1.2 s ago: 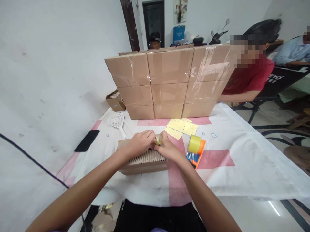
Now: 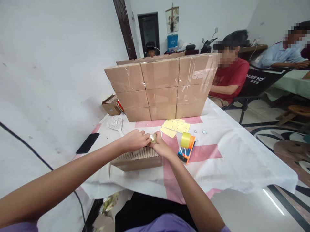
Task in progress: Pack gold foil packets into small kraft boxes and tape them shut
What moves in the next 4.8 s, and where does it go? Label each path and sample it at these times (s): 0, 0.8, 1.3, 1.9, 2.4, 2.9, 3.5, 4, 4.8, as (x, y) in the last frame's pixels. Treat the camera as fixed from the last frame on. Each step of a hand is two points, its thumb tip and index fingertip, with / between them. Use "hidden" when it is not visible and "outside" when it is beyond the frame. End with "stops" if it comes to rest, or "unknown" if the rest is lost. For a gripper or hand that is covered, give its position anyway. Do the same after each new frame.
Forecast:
small kraft box with torn top: (138, 155) (138, 157) (138, 156) (138, 157) (138, 159) (138, 160) (135, 161) (134, 158) (134, 158)
strip of used yellowish tape: (153, 139) (153, 139) (153, 139) (154, 139) (151, 137) (153, 138) (132, 119) (133, 150) outside
left hand: (144, 139)/(145, 141) (146, 140)/(147, 142) (148, 140)/(150, 140) (150, 138)/(149, 142) (149, 135)/(149, 138) (153, 136)/(151, 141) (130, 112)/(131, 120) (132, 146)/(134, 152) outside
right hand: (149, 144)/(154, 138) (149, 146)/(154, 138) (149, 145)/(154, 139) (151, 142)/(154, 140) (151, 141)/(153, 139) (152, 141)/(154, 142) (152, 144)/(153, 143) (135, 151)/(135, 158) outside

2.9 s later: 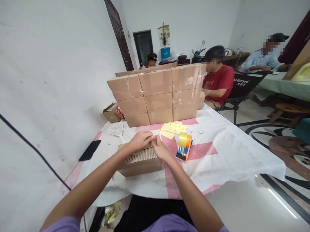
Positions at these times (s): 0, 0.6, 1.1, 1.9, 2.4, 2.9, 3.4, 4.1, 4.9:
strip of used yellowish tape: (153, 139) (133, 122) (136, 147) outside outside outside hidden hidden hidden
left hand: (153, 137)/(151, 141) (131, 115)/(133, 123) (136, 142)/(137, 148) outside outside (107, 223)/(107, 224) unknown
right hand: (152, 142)/(154, 142) (152, 144)/(154, 143) (138, 147)/(138, 154) outside outside (130, 214)/(134, 198) (132, 206)/(134, 202) (148, 169)/(156, 141) (148, 169)/(158, 143)

